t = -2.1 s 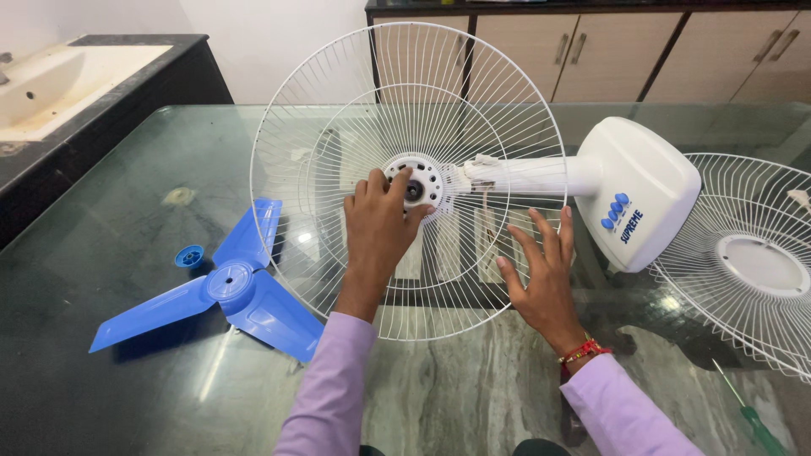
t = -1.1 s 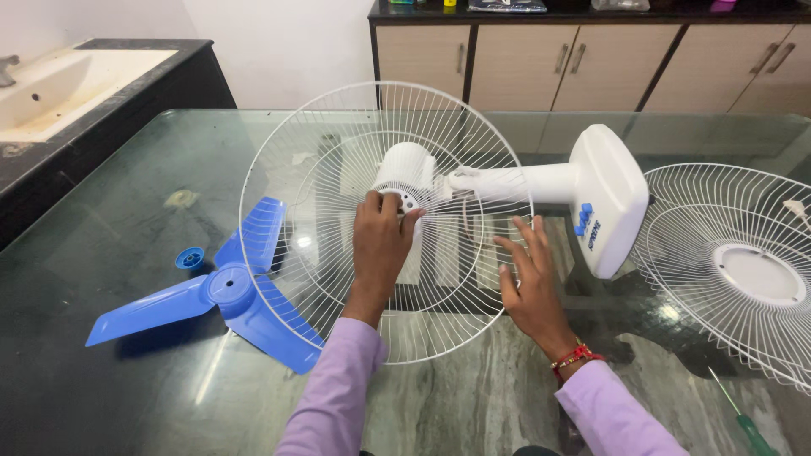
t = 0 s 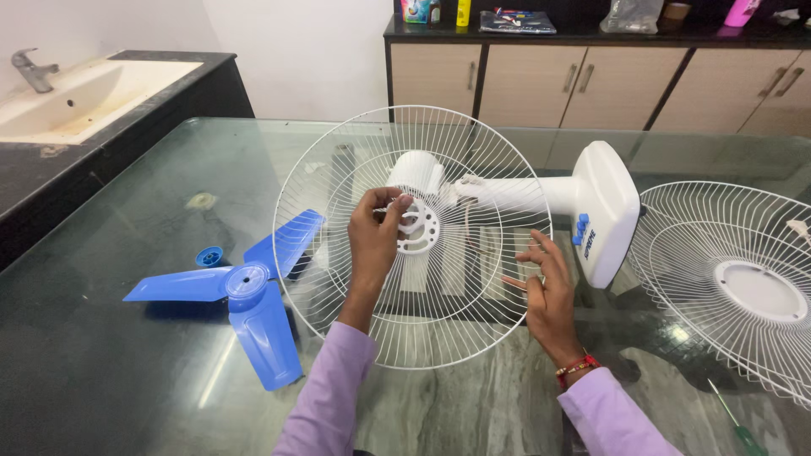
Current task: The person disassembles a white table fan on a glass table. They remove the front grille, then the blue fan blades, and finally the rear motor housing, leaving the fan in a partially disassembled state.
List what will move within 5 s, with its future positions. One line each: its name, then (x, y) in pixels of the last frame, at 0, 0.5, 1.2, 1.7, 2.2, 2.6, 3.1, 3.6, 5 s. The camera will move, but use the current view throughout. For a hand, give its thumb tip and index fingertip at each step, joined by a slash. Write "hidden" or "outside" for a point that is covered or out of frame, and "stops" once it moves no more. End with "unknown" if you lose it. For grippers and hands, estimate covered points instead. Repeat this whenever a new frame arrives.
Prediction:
white wire fan grille with perforated ring hub: (413, 228) (439, 215) (437, 224) (436, 227) (438, 236) (433, 244) (422, 247) stops
white plastic lock nut: (403, 215) (392, 233) (409, 247) (411, 248) (405, 244) (389, 239) (340, 234) (329, 234) (394, 242)
left hand: (407, 199)/(402, 199) (385, 217)/(389, 215) (408, 234)/(406, 230) (409, 234)/(408, 230) (402, 233)/(401, 226) (385, 231)/(383, 224) (334, 230)/(332, 224) (313, 230)/(316, 225) (401, 286)/(376, 215)
right hand: (534, 276)/(517, 258) (556, 269)/(548, 253) (551, 256)/(553, 262) (560, 262)/(553, 269) (514, 262)/(513, 257) (457, 291)/(467, 258) (448, 298)/(459, 262) (423, 295)/(430, 258) (409, 254)/(413, 229)

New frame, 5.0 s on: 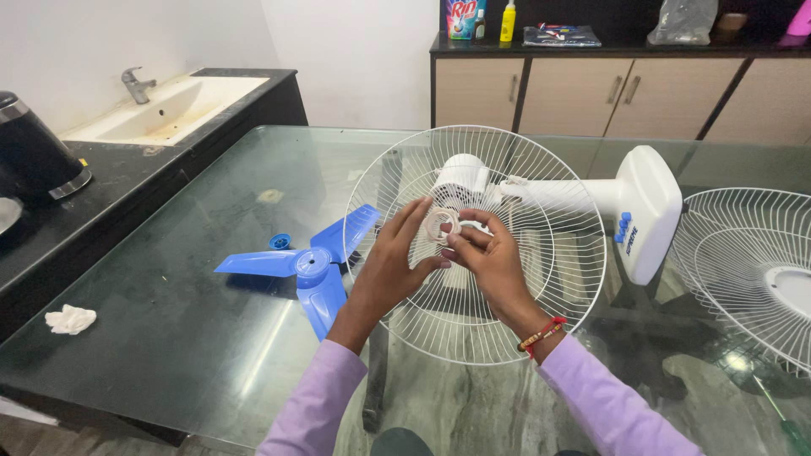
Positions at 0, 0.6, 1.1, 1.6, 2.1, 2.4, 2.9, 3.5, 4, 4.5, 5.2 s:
white plastic lock nut: (442, 225) (370, 237) (263, 262) (302, 253) (310, 259) (309, 259) (295, 262) (288, 262) (285, 261) stops
blue three-blade fan propeller: (312, 262) (312, 262) (312, 262) (312, 262) (312, 262) (308, 265) (296, 267) (288, 268) (280, 265) stops
left hand: (448, 263)/(429, 200) (391, 260)/(369, 219) (282, 276)/(256, 242) (315, 269)/(289, 230) (322, 278)/(293, 235) (327, 271)/(295, 234) (316, 274)/(288, 241) (307, 276)/(284, 244) (334, 243)/(299, 208) (407, 250)/(371, 210) (364, 260)/(348, 214)
right hand: (454, 237)/(458, 216) (428, 283)/(437, 248) (439, 306)/(449, 256) (441, 307)/(448, 255) (441, 308)/(448, 256) (440, 307)/(448, 255) (441, 307)/(448, 254) (439, 306)/(447, 253) (440, 301)/(450, 253) (512, 257)/(530, 211) (574, 262)/(593, 233)

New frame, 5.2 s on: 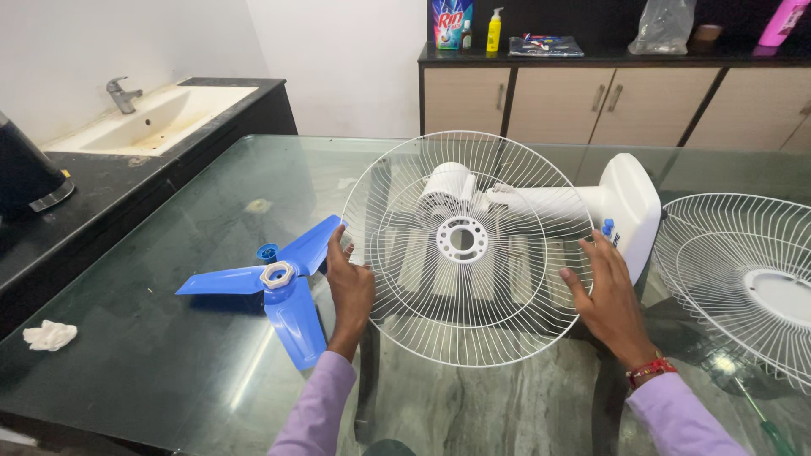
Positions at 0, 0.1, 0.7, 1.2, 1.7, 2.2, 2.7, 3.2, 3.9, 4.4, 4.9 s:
white wire fan grille with perforated ring hub: (463, 239) (463, 239) (469, 239) (470, 241) (480, 240) (480, 244) (480, 244) (482, 243) (480, 241) (481, 239) (495, 224)
left hand: (357, 271)/(341, 225) (359, 270)/(342, 226) (363, 264)/(346, 220) (364, 256)/(352, 214) (377, 239)/(356, 204) (394, 240)/(363, 204) (452, 260)/(438, 216) (494, 286)/(480, 242) (489, 284)/(478, 252) (479, 267)/(468, 218) (374, 224)/(365, 213)
right hand: (565, 271)/(583, 242) (574, 267)/(590, 239) (593, 252)/(612, 230) (540, 285)/(543, 261) (541, 288)/(541, 272) (543, 275)/(544, 256) (522, 226)/(517, 222) (500, 285)/(502, 254) (601, 277)/(642, 270) (587, 286)/(585, 270) (620, 269)/(619, 246)

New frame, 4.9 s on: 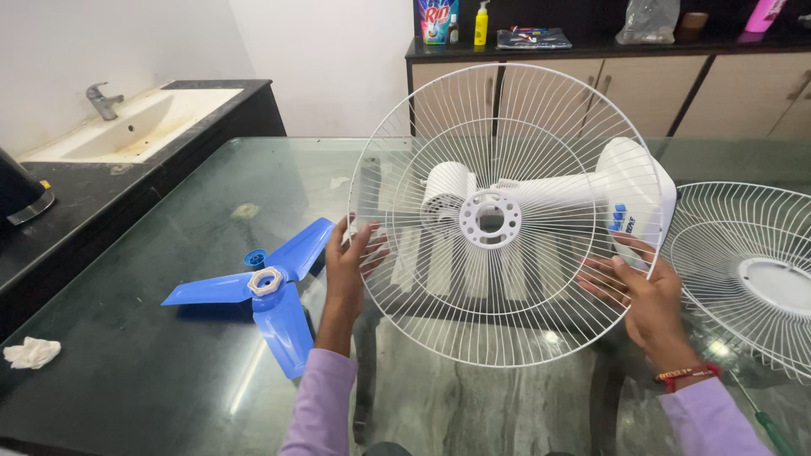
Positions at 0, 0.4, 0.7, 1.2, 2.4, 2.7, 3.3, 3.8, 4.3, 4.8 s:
white wire fan grille with perforated ring hub: (489, 220) (484, 238) (486, 239) (487, 232) (559, 196) (659, 182) outside outside outside outside
left hand: (365, 225)/(356, 214) (346, 236)/(384, 239) (349, 241)/(388, 245) (356, 248)/(390, 247) (414, 238)/(402, 218) (448, 238)/(430, 208) (488, 248)/(471, 211) (483, 271)/(467, 232) stops
right hand: (616, 261)/(614, 238) (624, 251)/(610, 242) (640, 242)/(648, 222) (609, 276)/(626, 237) (727, 250)/(730, 218) outside outside outside outside outside

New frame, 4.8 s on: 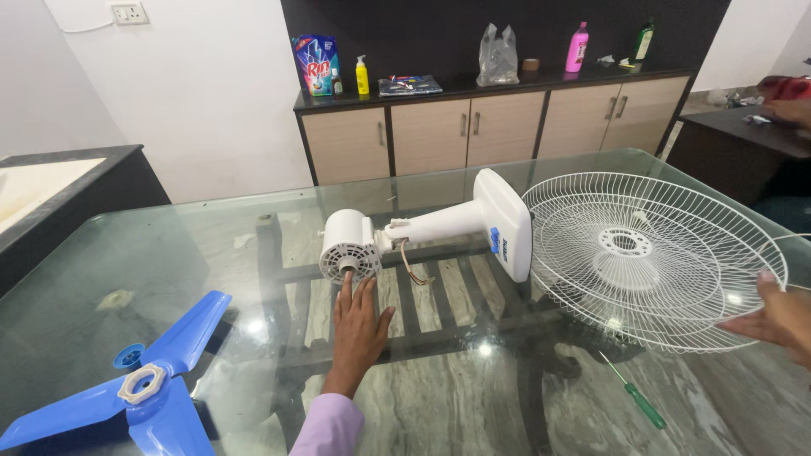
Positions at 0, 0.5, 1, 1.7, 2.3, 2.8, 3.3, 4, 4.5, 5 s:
white wire fan grille with perforated ring hub: (625, 242) (625, 247) (625, 264) stops
white table fan body: (445, 222) (445, 222) (445, 222) (445, 222) (445, 222) (445, 222) (444, 223) (446, 234) (442, 243) (441, 243)
left hand: (391, 308)/(371, 279) (392, 308)/(372, 280) (388, 307)/(370, 279) (372, 302)/(347, 272) (368, 298)/(330, 275) (360, 291)/(321, 268) (369, 261)/(343, 225) (357, 278)/(343, 239) (351, 296)/(334, 258) (355, 294)/(335, 259)
right hand: (766, 277)/(747, 302) (737, 294)/(750, 321) (729, 289)/(737, 311) (564, 257)/(572, 239) (489, 277)/(494, 246) (463, 303)/(473, 265) (465, 306)/(478, 271) (471, 303)/(481, 271) (468, 300)/(470, 273) (446, 312)/(445, 285)

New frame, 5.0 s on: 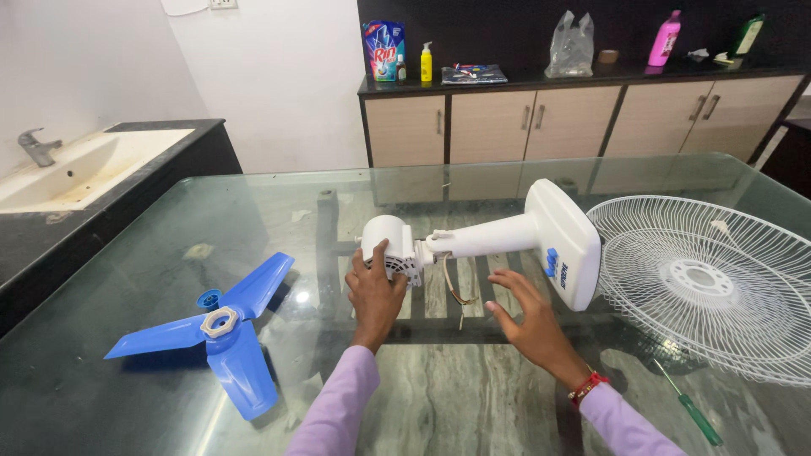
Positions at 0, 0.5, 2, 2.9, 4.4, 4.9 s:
left hand: (401, 277)/(385, 241) (402, 281)/(385, 243) (396, 277)/(372, 249) (392, 289)/(371, 248) (388, 296)/(383, 310) (375, 288)/(388, 315)
right hand: (491, 305)/(492, 279) (518, 277)/(501, 270) (441, 288)/(449, 264) (466, 294)/(465, 285) (445, 314)/(446, 298) (456, 303)/(460, 285)

